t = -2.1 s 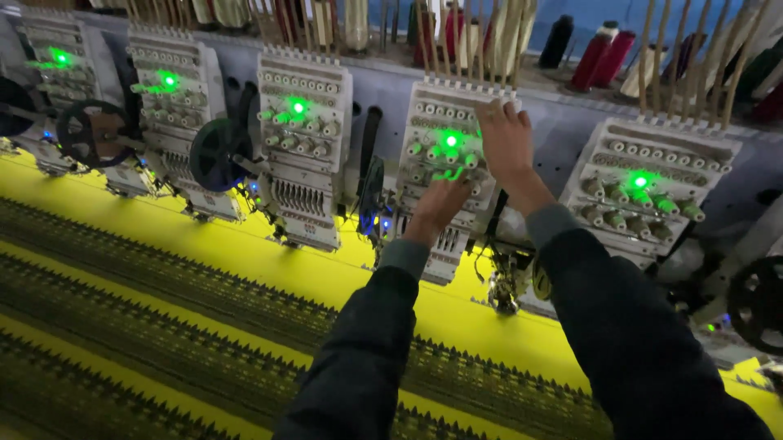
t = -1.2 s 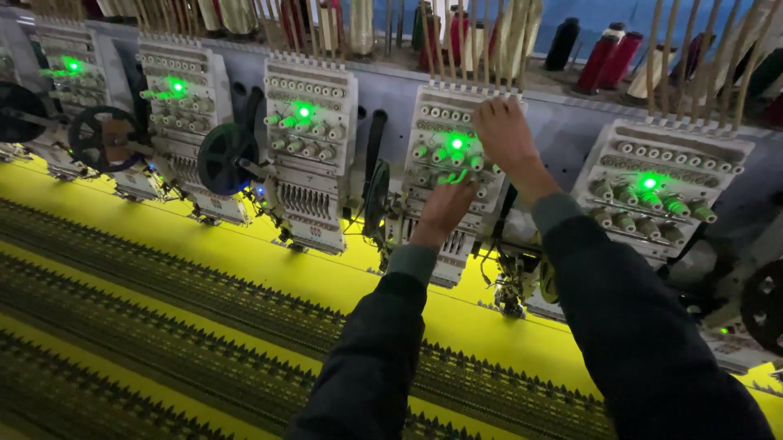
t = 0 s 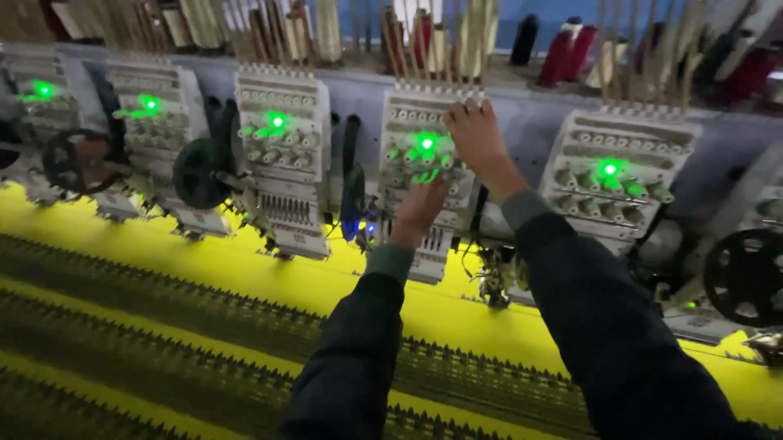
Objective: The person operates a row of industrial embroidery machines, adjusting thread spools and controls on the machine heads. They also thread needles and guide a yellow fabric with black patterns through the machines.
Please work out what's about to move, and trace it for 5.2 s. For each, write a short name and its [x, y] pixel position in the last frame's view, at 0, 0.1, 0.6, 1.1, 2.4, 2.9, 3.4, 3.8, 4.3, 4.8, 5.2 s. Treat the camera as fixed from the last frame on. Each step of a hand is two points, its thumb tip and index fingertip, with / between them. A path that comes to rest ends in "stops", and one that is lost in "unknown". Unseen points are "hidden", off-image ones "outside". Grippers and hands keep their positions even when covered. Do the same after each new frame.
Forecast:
left hand: [439, 190]/[443, 197] [439, 191]/[442, 197] [443, 197]/[441, 194] [605, 164]/[622, 147] [631, 146]/[636, 132] [645, 152]/[648, 140] [647, 147]/[642, 135] [647, 150]/[640, 138] [650, 152]/[641, 139] [641, 149]/[635, 133] [637, 162]/[636, 138]
right hand: [456, 121]/[452, 119] [466, 125]/[463, 123] [543, 169]/[545, 166] [591, 226]/[593, 204] [601, 220]/[618, 209] [602, 206]/[621, 183] [599, 202]/[621, 178] [599, 202]/[627, 180] [603, 199]/[618, 181] [606, 196]/[616, 178] [600, 202]/[601, 189]

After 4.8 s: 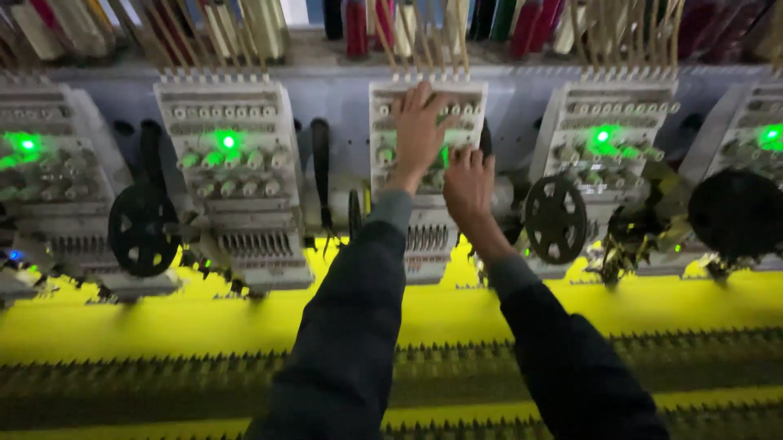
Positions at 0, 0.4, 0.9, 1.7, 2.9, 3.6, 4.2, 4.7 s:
left hand: [462, 116]/[452, 101] [464, 128]/[454, 106] [464, 115]/[458, 93] [467, 117]/[459, 104] [443, 138]/[444, 117] [585, 139]/[599, 119] [629, 108]/[641, 104] [608, 112]/[620, 104]
right hand: [452, 166]/[456, 146] [452, 172]/[452, 159] [452, 164]/[453, 180] [444, 169]/[444, 174] [488, 193]/[486, 179] [572, 188]/[577, 167] [593, 180]/[615, 153] [597, 184]/[604, 184]

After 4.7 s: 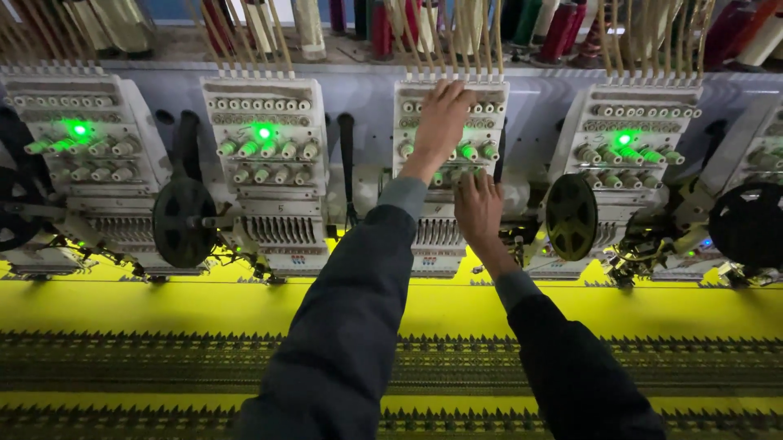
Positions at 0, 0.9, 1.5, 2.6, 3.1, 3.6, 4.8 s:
left hand: [462, 108]/[472, 100] [484, 115]/[474, 105] [485, 109]/[479, 100] [482, 112]/[478, 104] [477, 115]/[479, 107] [486, 103]/[481, 101] [481, 242]/[479, 217]
right hand: [456, 181]/[464, 182] [467, 170]/[481, 155] [468, 163]/[482, 138] [475, 166]/[480, 150] [476, 174]/[476, 174] [473, 167]/[472, 169] [476, 261]/[486, 219]

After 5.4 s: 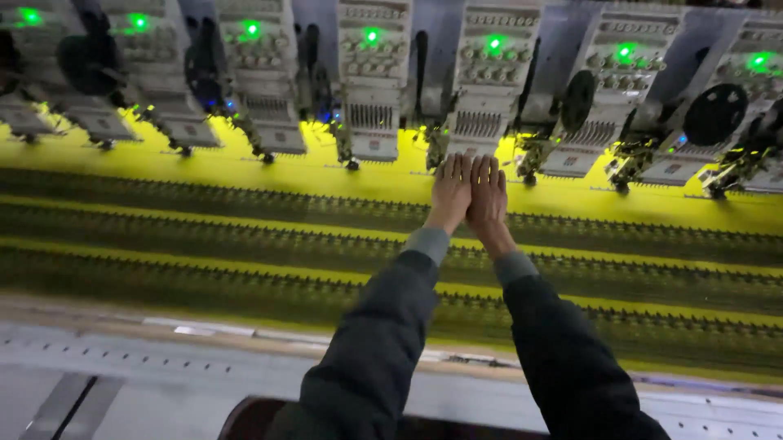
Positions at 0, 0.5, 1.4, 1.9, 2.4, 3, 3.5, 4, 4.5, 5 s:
left hand: [467, 168]/[468, 146] [382, 217]/[377, 188] [152, 438]/[142, 394] outside outside outside outside outside outside outside
right hand: [470, 196]/[474, 159] [395, 237]/[386, 191] [193, 437]/[163, 387] outside outside outside outside outside outside outside

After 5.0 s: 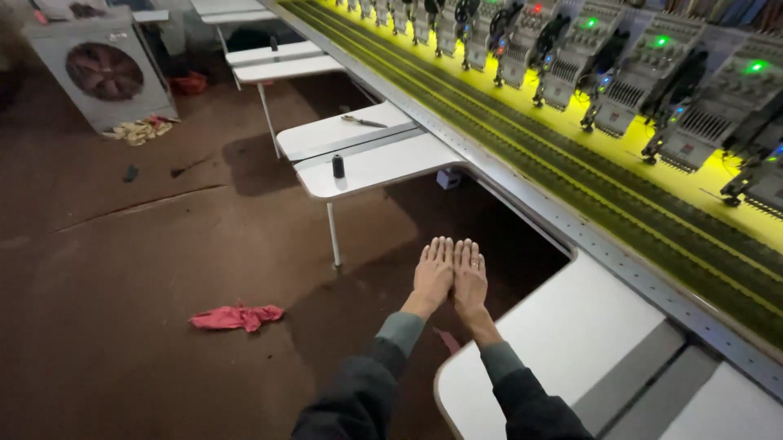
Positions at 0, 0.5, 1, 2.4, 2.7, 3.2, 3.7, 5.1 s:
left hand: [447, 264]/[450, 241] [462, 267]/[468, 246] [487, 268]/[495, 246] [418, 151]/[431, 145] [417, 133]/[432, 127] [447, 113]/[460, 108] [483, 108]/[496, 104] [574, 124]/[586, 113]
right hand: [461, 269]/[459, 242] [476, 277]/[476, 248] [499, 278]/[503, 249] [415, 166]/[429, 144] [420, 147]/[433, 128] [447, 139]/[464, 118] [477, 140]/[501, 115] [571, 135]/[587, 116]

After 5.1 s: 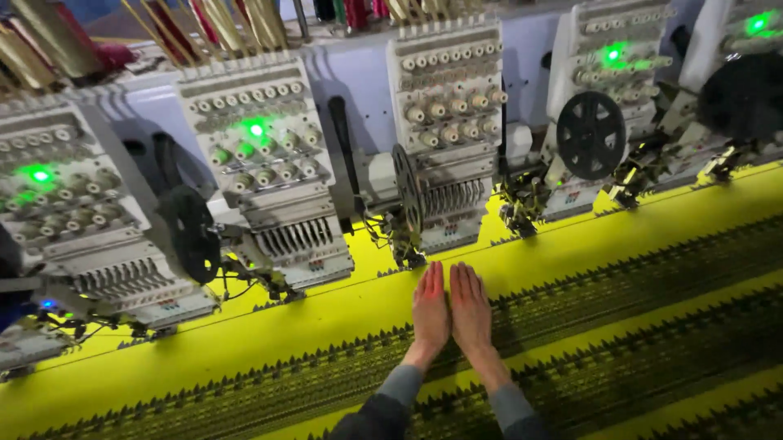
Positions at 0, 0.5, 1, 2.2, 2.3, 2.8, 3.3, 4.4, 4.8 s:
left hand: [445, 295]/[440, 262] [436, 262]/[418, 241] [431, 256]/[428, 258] [435, 281]/[432, 283] [435, 281]/[433, 282] [435, 273]/[431, 279] [439, 273]/[431, 256] [432, 270]/[430, 276] [424, 269]/[429, 280]
right hand: [459, 311]/[452, 268] [442, 296]/[445, 259] [456, 272]/[454, 263] [436, 284]/[424, 271] [438, 287]/[428, 269] [441, 278]/[434, 268] [437, 291]/[440, 296] [437, 273]/[437, 278] [435, 272]/[435, 268]

